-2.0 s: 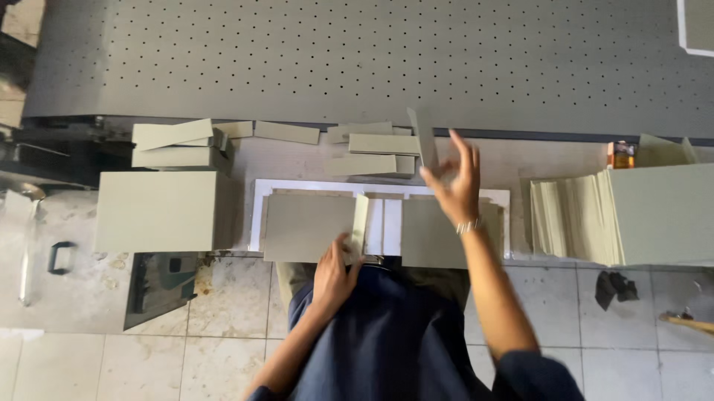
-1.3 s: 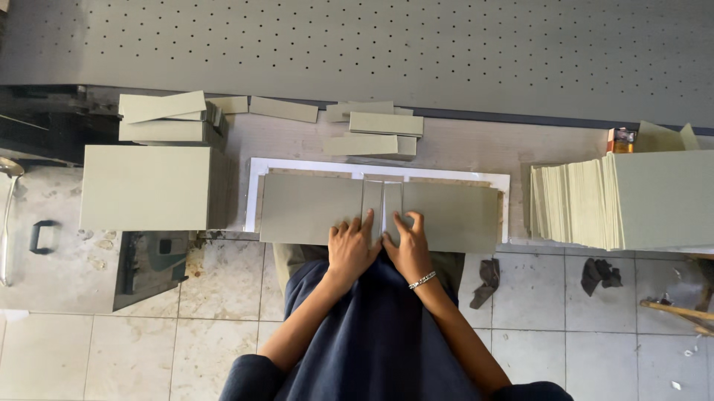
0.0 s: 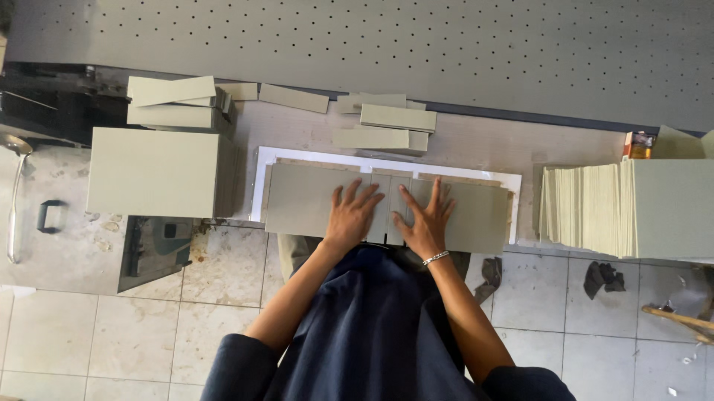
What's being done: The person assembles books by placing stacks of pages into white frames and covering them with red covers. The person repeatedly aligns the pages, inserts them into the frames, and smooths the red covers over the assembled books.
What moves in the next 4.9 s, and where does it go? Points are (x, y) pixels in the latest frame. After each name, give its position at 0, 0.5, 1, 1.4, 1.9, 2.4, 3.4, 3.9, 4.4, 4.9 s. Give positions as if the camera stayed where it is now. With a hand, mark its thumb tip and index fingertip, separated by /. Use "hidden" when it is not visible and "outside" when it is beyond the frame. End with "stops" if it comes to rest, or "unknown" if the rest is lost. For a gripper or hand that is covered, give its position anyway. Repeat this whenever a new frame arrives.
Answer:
narrow grey spine strip: (371, 138) (371, 138) (388, 135) stops
left hand: (370, 212)/(382, 196) (377, 192)/(387, 170) (386, 150)/(395, 134) (390, 159)/(386, 134) (317, 199)/(305, 179) (318, 198)/(300, 174) (316, 198)/(298, 167) (316, 197)/(297, 167) (318, 198)/(309, 173) (353, 201)/(345, 185)
right hand: (394, 215)/(401, 187) (413, 201)/(438, 170) (413, 202)/(443, 170) (413, 203)/(448, 172) (429, 203)/(467, 174) (433, 203)/(481, 178) (432, 203)/(476, 176) (432, 204)/(474, 177) (434, 204)/(451, 182) (424, 206)/(433, 198)

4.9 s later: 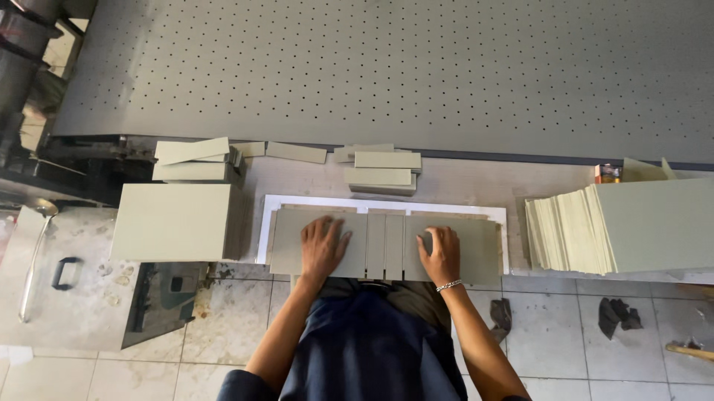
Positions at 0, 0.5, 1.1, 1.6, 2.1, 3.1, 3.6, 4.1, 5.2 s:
left hand: (351, 236)/(343, 221) (344, 234)/(335, 221) (319, 224)/(310, 203) (334, 231)/(338, 217) (320, 228)/(318, 210) (338, 231)/(329, 208) (339, 238)/(327, 210) (333, 234)/(323, 214) (264, 255)/(275, 247)
right hand: (418, 238)/(425, 230) (418, 236)/(426, 228) (418, 235)/(428, 223) (418, 235)/(427, 224) (418, 236)/(428, 223) (418, 236)/(427, 224) (420, 235)/(429, 222) (420, 236)/(429, 222) (434, 201)/(440, 191)

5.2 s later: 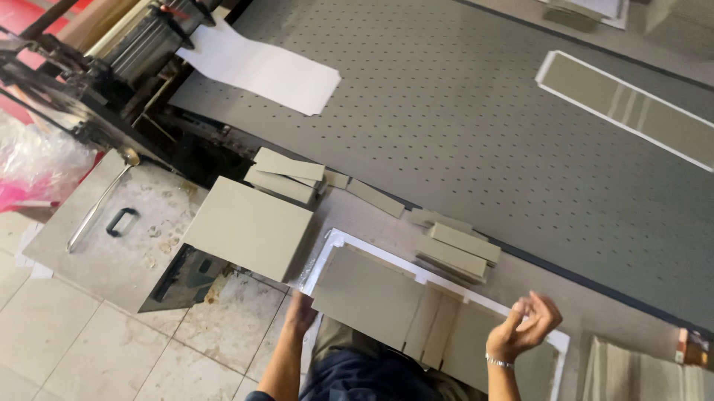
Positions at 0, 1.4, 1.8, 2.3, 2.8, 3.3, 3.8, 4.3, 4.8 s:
red cover sheet with white back: (260, 67) (302, 78) (365, 162) (586, 178) (502, 250) (461, 330) (452, 324) (444, 322) (433, 320)
left hand: (313, 274)/(324, 270) (223, 288)/(225, 282) (362, 212)/(310, 159) (403, 254)/(406, 241) (318, 247)/(319, 240) (332, 267)/(346, 253) (328, 268)/(344, 253) (323, 265)/(337, 250) (322, 263)/(336, 244)
right hand: (523, 304)/(531, 296) (371, 133)/(360, 121) (420, 124)/(423, 107) unknown

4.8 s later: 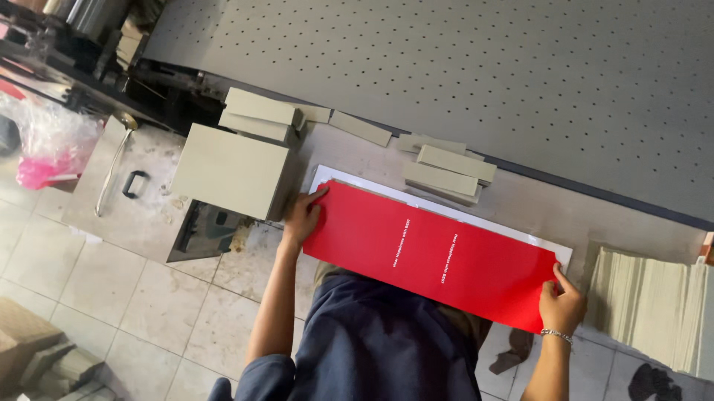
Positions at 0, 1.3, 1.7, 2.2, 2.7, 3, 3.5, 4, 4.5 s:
red cover sheet with white back: (426, 252) (427, 251) (430, 249) (431, 251) (430, 249) (430, 249) (430, 249) (430, 249) (449, 216)
left hand: (315, 207)/(327, 187) (321, 204)/(330, 183) (424, 237)/(421, 207) (357, 200)/(341, 172) (390, 217)/(378, 190) (383, 206)/(369, 183) (382, 220)/(375, 191) (404, 272)/(425, 272) (326, 188)/(328, 179)
right hand: (554, 288)/(555, 266) (550, 283)/(557, 268) (554, 282)/(563, 265) (396, 232)/(415, 211) (519, 252)/(554, 237) (522, 254)/(556, 241) (445, 239)/(462, 219) (440, 284)/(430, 259) (589, 275)/(594, 266)

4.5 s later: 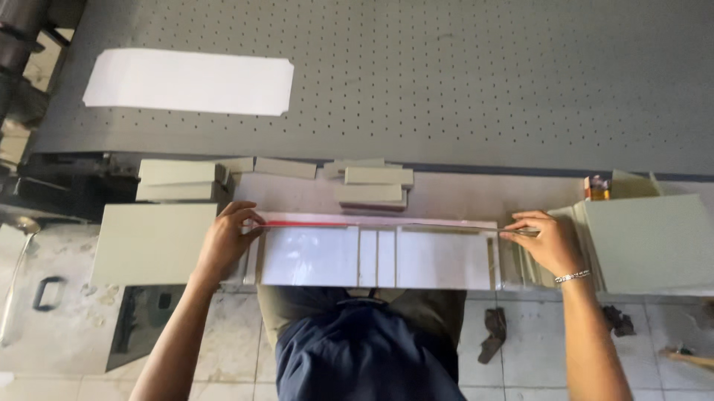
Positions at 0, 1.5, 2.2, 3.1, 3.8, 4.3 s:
large grey board: (310, 227) (564, 94) stops
large grey board: (446, 231) (670, 119) (670, 119) (670, 119) hidden hidden
red cover sheet with white back: (379, 227) (644, 101) stops
large grey board: (639, 246) (639, 246) (570, 267) (446, 271) stops
large grey board: (157, 244) (157, 244) (157, 244) (157, 244) (162, 250) (256, 253)
left hand: (261, 237)/(261, 227) (310, 274)/(308, 266) (313, 280)/(313, 268) (310, 272)/(311, 265) (185, 301)/(181, 263) (260, 287)/(287, 260)
right hand: (507, 242)/(508, 233) (617, 287)/(628, 279) (569, 307)/(537, 284) (439, 303)/(418, 288) stops

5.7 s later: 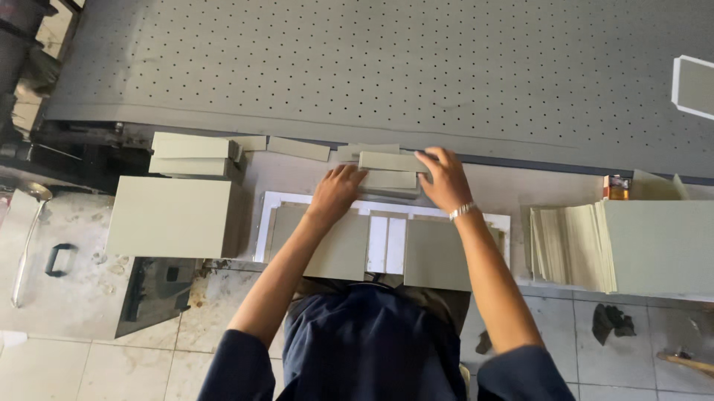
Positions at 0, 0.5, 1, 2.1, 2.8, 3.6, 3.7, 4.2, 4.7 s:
narrow grey spine strip: (385, 179) (381, 180) (362, 190) (373, 261) (379, 244) stops
narrow grey spine strip: (394, 162) (392, 163) (413, 156) (402, 262) (397, 251) stops
left hand: (355, 198)/(364, 175) (347, 188)/(363, 173) (339, 225)/(348, 199) (377, 297)/(370, 264) (386, 277)/(374, 250) (380, 272)/(383, 228) (381, 273)/(380, 230) (380, 273)/(380, 230) (380, 256)/(380, 231)
right hand: (422, 180)/(417, 163) (423, 173)/(417, 162) (431, 173)/(434, 167) (405, 283)/(410, 269) (393, 275)/(400, 258) (396, 263)/(402, 251) (397, 260)/(405, 235) (397, 261)/(399, 228) (397, 257)/(399, 227)

